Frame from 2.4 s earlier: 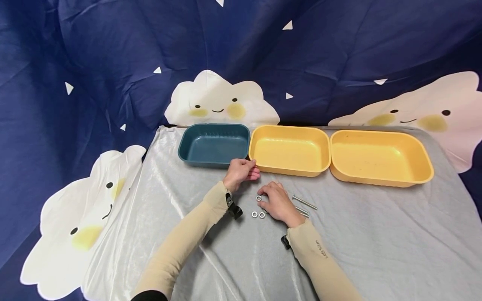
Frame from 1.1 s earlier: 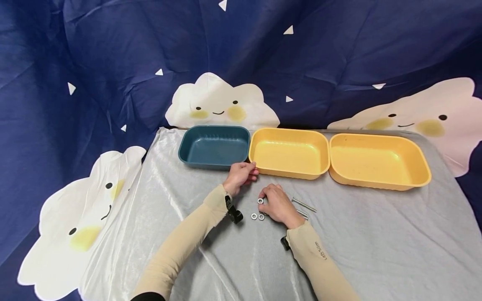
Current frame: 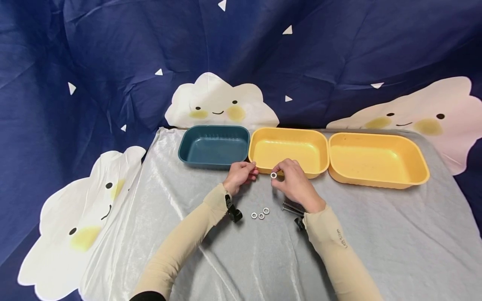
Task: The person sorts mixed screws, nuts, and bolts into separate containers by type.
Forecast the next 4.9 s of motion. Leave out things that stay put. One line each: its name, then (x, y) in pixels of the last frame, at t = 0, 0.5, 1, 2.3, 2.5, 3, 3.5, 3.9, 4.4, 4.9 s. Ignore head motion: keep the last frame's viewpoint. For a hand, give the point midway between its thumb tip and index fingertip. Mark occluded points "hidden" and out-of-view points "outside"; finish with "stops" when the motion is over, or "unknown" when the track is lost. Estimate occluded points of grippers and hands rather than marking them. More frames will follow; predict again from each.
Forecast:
silver hex nut: (273, 176) (282, 162) (291, 157) (296, 166) stops
right hand: (279, 177) (287, 164) (296, 158) (300, 152) (298, 151) (285, 165) (272, 192) (270, 207) (271, 210) (270, 212)

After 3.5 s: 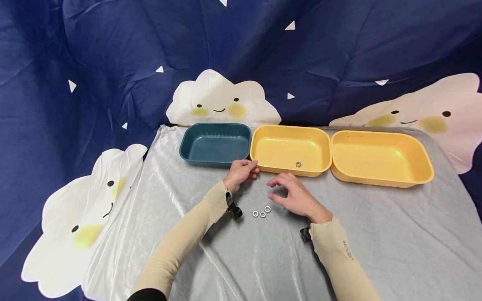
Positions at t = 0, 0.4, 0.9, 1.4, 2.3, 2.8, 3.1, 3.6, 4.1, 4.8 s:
silver hex nut: (267, 209) (267, 209) (267, 209) (267, 209) (268, 209) (269, 208) (270, 204) (275, 193) (283, 176) (288, 149)
right hand: (274, 191) (272, 206) (272, 209) (271, 211) (273, 211) (274, 210) (276, 205) (281, 196) (288, 178) (293, 151)

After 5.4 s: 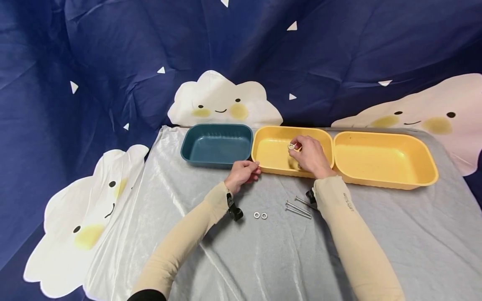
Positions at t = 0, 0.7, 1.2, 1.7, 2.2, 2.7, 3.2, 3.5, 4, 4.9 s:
silver hex nut: (291, 146) (284, 166) stops
right hand: (297, 148) (298, 147) (299, 143) (297, 142) (291, 161) (273, 196) (269, 214) (269, 216) stops

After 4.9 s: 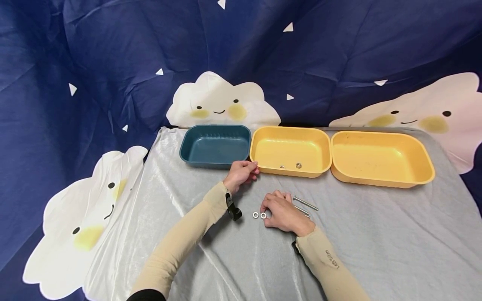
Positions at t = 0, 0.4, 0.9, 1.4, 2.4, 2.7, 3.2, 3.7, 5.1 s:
silver hex nut: (263, 216) (264, 214) (265, 207) (268, 198) (280, 162) (282, 152) (287, 144) (286, 144) (280, 156)
right hand: (270, 217) (271, 215) (271, 210) (273, 200) (285, 164) (288, 154) (292, 145) (291, 145) (283, 158)

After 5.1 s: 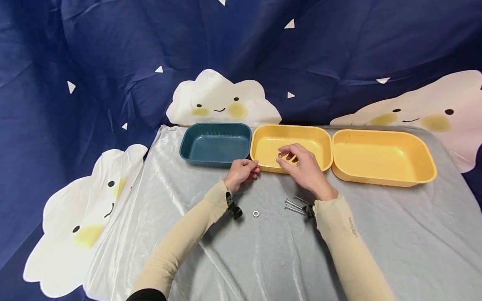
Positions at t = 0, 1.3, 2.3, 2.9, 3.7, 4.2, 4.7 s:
silver hex nut: (256, 213) (256, 213) (256, 214) (256, 213) (263, 200) (273, 181) (285, 162)
right hand: (284, 156) (260, 215) (261, 216) (262, 216) (270, 203) (279, 183) (291, 164)

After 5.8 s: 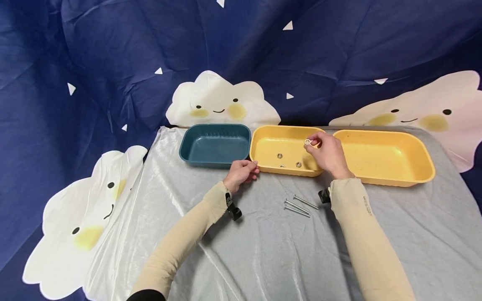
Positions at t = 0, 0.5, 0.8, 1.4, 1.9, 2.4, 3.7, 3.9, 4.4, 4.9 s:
left hand: (264, 165) (264, 165) (264, 165) (265, 165) (285, 178) (303, 188) (304, 199) stops
right hand: (313, 143) (316, 141) (318, 141) (323, 143) (344, 144) (388, 146) (444, 165) (441, 165) (439, 167) (439, 169)

